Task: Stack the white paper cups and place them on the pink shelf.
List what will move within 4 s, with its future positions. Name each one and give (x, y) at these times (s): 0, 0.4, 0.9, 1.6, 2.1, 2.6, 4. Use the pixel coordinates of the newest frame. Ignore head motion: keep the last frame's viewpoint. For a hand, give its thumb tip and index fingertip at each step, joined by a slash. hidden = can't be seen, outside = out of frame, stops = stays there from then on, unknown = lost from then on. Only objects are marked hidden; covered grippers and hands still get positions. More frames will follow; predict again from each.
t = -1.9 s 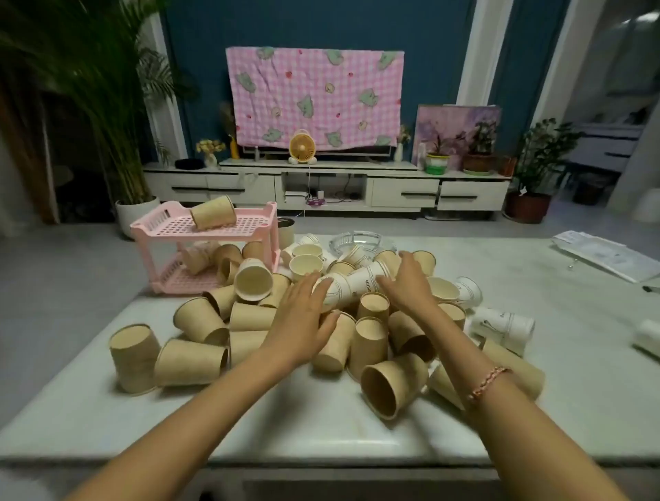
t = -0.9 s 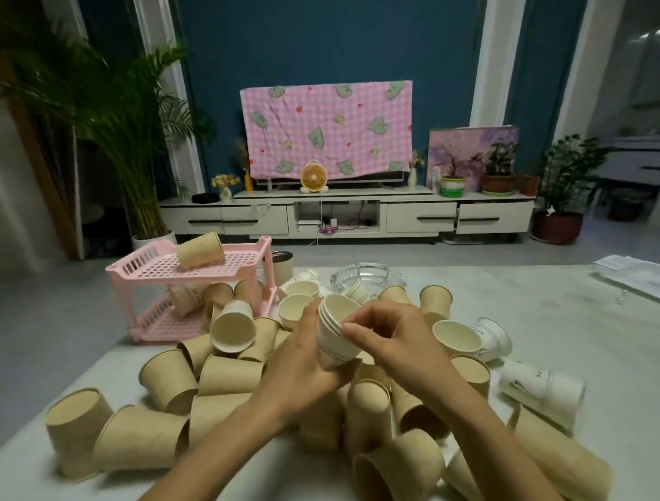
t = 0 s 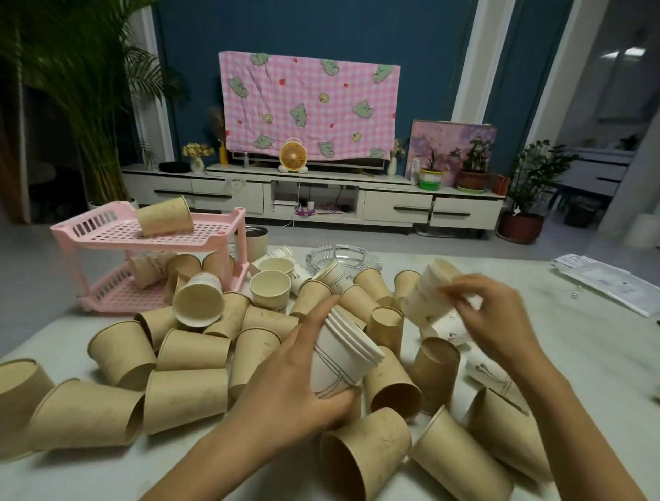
stack of white paper cups: (342, 356) (350, 367) (364, 364) (360, 364) (343, 348) (258, 352) (97, 347)
white paper cup: (430, 292) (366, 338) hidden hidden hidden hidden hidden
nested white paper cups: (493, 377) (493, 377) (499, 377) (387, 340) hidden hidden hidden
white paper cup: (451, 327) (451, 327) (451, 327) (451, 327) (458, 333) (277, 305) hidden
white paper cup: (270, 289) (270, 289) (270, 289) (270, 289) (270, 289) (270, 289) (186, 298)
left hand: (364, 391)/(347, 288) (379, 404)/(354, 289) (383, 407)/(365, 291) (375, 412)/(362, 295) (358, 400)/(341, 284) (281, 398)/(251, 287) (118, 390)/(88, 296)
right hand: (449, 291)/(431, 280) (373, 344)/(361, 349) (506, 358)/(575, 366) (403, 308)/(377, 342) (462, 317)/(472, 320) (286, 298)/(267, 303) (167, 307)/(135, 312)

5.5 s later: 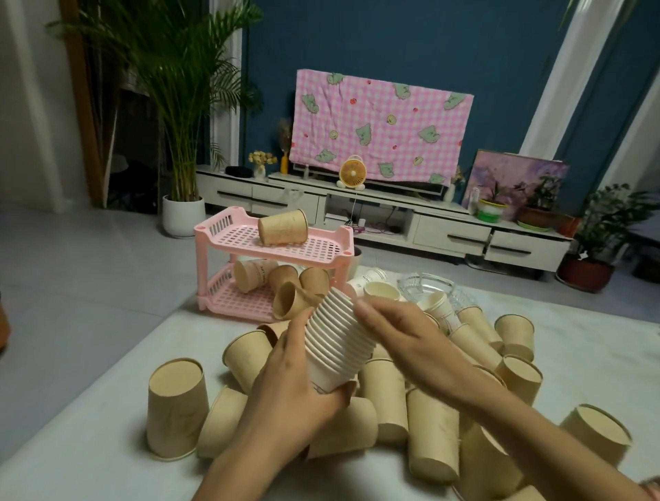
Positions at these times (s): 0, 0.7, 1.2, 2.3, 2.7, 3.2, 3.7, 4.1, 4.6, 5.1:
stack of white paper cups: (336, 341) (334, 319) (349, 326) (347, 325) (333, 314) (332, 316) (327, 315) (319, 301) (319, 286) (338, 303)
white paper cup: (382, 292) (403, 252) hidden hidden hidden hidden hidden hidden hidden hidden
white paper cup: (436, 306) (436, 306) hidden (367, 288) hidden hidden hidden hidden hidden hidden
white paper cup: hidden (389, 297) (389, 297) (389, 297) (389, 297) (391, 308) (368, 234) hidden hidden hidden
white paper cup: (368, 279) (368, 279) (368, 279) (368, 279) (368, 279) (368, 279) (368, 279) (368, 279) (377, 282) (382, 240)
left hand: (362, 385)/(325, 300) (356, 360)/(312, 280) (367, 372)/(328, 293) (363, 371)/(332, 295) (347, 345)/(300, 274) (336, 341)/(295, 274) (340, 349)/(300, 280) (335, 339)/(286, 274) (332, 318)/(284, 259) (352, 340)/(307, 272)
right hand: (350, 302)/(332, 324) (427, 246)/(422, 230) (399, 273)/(382, 258) (366, 288)/(350, 303) (382, 296)/(385, 268) (376, 304)/(381, 285) (399, 242)/(390, 255) (377, 244)/(369, 245) (367, 275)/(379, 272) (397, 221)/(394, 211)

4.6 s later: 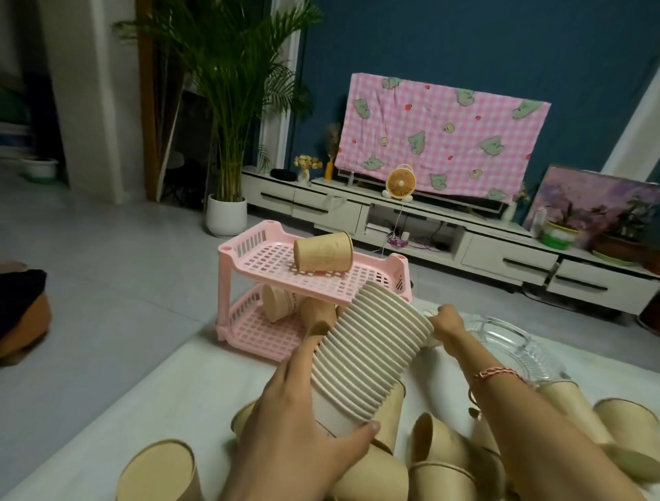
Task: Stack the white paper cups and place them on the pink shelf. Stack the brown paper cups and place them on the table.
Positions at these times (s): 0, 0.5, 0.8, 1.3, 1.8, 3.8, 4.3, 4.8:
stack of white paper cups: (366, 358) (395, 397) (395, 407) (400, 293) (387, 227) (384, 231) stops
white paper cup: (431, 329) (486, 325) hidden hidden hidden hidden hidden hidden
white paper cup: (279, 302) (279, 302) (279, 302) (279, 302) hidden hidden hidden (246, 324)
brown paper cup: (324, 253) (324, 253) (324, 253) (324, 253) (330, 249) (207, 346) (209, 373) (195, 378)
left hand: (383, 415)/(321, 313) (415, 472)/(352, 342) (402, 485)/(343, 349) (350, 325)/(325, 265) (338, 264)/(324, 215) (216, 370)/(203, 321) (221, 413)/(199, 343) (164, 431)/(143, 354)
right hand: (419, 317)/(433, 314) (506, 289)/(505, 275) (439, 378)/(432, 339) (358, 318)/(401, 268) (361, 238)/(398, 213) (263, 292)/(283, 278) (254, 325)/(274, 286) (264, 353)/(256, 291)

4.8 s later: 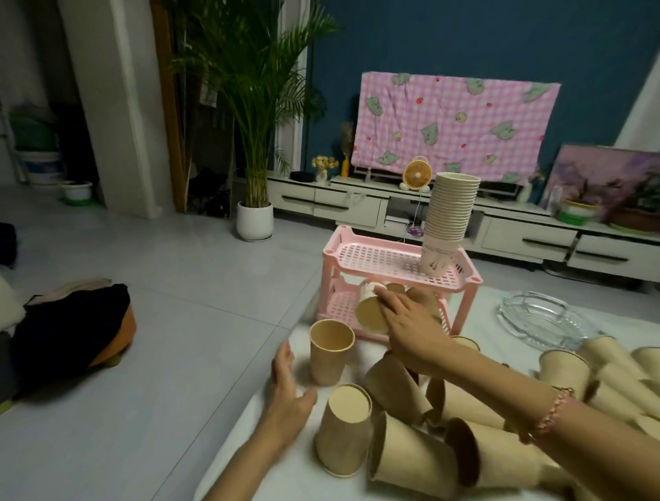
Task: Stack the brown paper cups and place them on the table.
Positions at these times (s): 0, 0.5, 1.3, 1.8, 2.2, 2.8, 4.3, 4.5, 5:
stack of white paper cups: (449, 223) (449, 223) (449, 223) (449, 223) (449, 223) (449, 223) (449, 223) (445, 226) (449, 239)
white paper cup: (371, 307) outside outside outside outside outside (418, 244) (410, 225) (410, 225)
short stack of white paper cups: hidden hidden hidden hidden hidden hidden hidden (466, 180) (469, 166)
left hand: (319, 388)/(289, 336) outside/(645, 479) outside outside outside outside (426, 229)/(387, 194) (473, 216)/(426, 180) (480, 209)/(441, 198)
right hand: (386, 327)/(372, 283) outside outside outside outside outside (498, 242)/(497, 223) (470, 190)/(470, 156) (474, 153)/(474, 151)

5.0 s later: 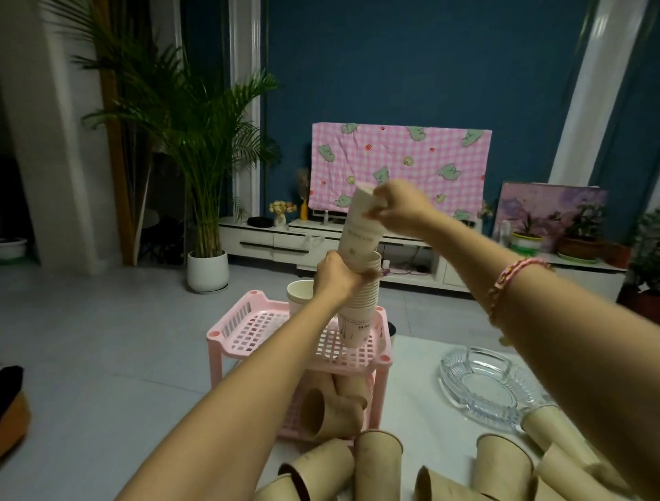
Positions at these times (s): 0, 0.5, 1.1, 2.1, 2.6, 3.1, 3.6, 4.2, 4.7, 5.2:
white paper cup: (301, 297) (305, 323) (316, 312) (314, 317) stops
short stack of white paper cups: (362, 227) (307, 264) (316, 277) stops
left hand: (384, 272)/(348, 258) (305, 303)/(265, 270) (330, 321)/(306, 297) outside outside outside outside outside outside outside
right hand: (365, 212)/(368, 210) (302, 261)/(307, 262) (336, 319)/(373, 288) outside outside outside outside outside outside outside

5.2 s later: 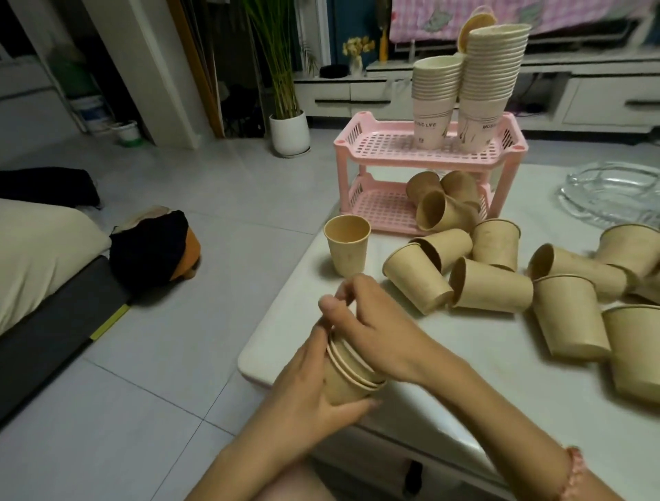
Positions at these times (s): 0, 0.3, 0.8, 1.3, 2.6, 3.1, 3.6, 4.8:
brown paper cup: (348, 244) (345, 239) (338, 324) hidden hidden hidden hidden hidden
brown paper cup: (345, 382) (308, 366) (328, 361) (341, 364) (409, 357) (397, 359) (393, 351) (428, 317)
brown paper cup: (356, 356) (314, 335) hidden hidden hidden hidden hidden hidden
brown paper cup: (417, 277) (417, 277) (417, 277) (419, 290) (421, 323) hidden hidden hidden
brown paper cup: (491, 286) (491, 286) (491, 286) (491, 286) (478, 286) (427, 299) (400, 311) hidden
brown paper cup: (443, 248) (443, 248) (443, 248) (443, 248) (443, 248) (443, 248) (438, 251) (436, 274)
brown paper cup: (496, 243) (496, 243) (496, 243) (496, 243) (496, 243) (496, 243) (496, 243) (501, 259)
left hand: (387, 403)/(347, 301) (347, 380)/(312, 313) (366, 363)/(325, 282) (381, 379)/(345, 311) (448, 373)/(412, 303) (439, 373)/(384, 280) (430, 364)/(392, 294) (467, 329)/(419, 246)
right hand: (314, 302)/(327, 309) (345, 260)/(341, 232) (329, 338)/(334, 364) (395, 258)/(398, 249) (487, 279)/(462, 253) (458, 284)/(469, 319) (435, 272)/(427, 269) (488, 224)/(484, 234)

